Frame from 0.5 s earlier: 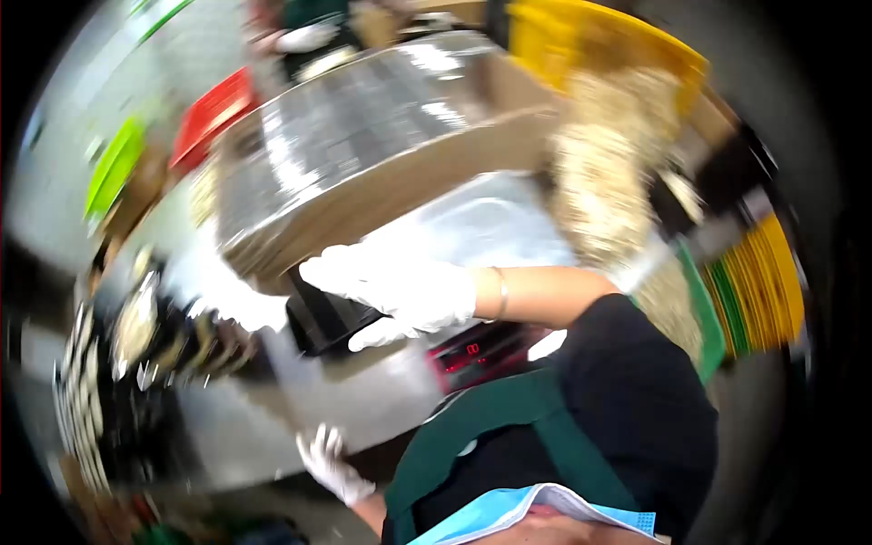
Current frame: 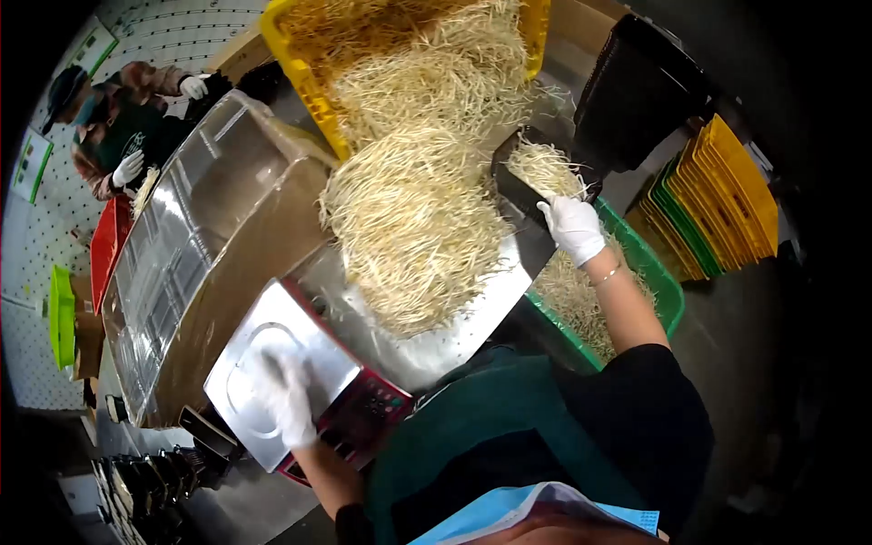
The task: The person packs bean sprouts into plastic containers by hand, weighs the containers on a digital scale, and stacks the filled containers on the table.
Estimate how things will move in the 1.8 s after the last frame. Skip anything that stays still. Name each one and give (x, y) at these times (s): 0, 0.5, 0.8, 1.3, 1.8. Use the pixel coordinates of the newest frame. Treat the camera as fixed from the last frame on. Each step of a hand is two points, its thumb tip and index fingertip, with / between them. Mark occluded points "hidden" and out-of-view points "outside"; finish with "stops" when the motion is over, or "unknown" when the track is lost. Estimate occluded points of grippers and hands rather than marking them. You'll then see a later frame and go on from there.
black plastic tray of bean sprouts: (545, 177) (522, 179) (327, 393) (256, 389) (232, 443)
handful of bean sprouts: hidden hidden hidden (394, 224) (284, 332)
left hand: (287, 360)/(255, 346) (411, 330)/(358, 281) (294, 397)/(260, 364) (253, 406)/(251, 391) (256, 421)/(245, 393)
right hand: (538, 206)/(551, 208) (551, 227)/(533, 212) (424, 359)/(373, 317) (420, 232)/(382, 200) (297, 381)/(261, 373)

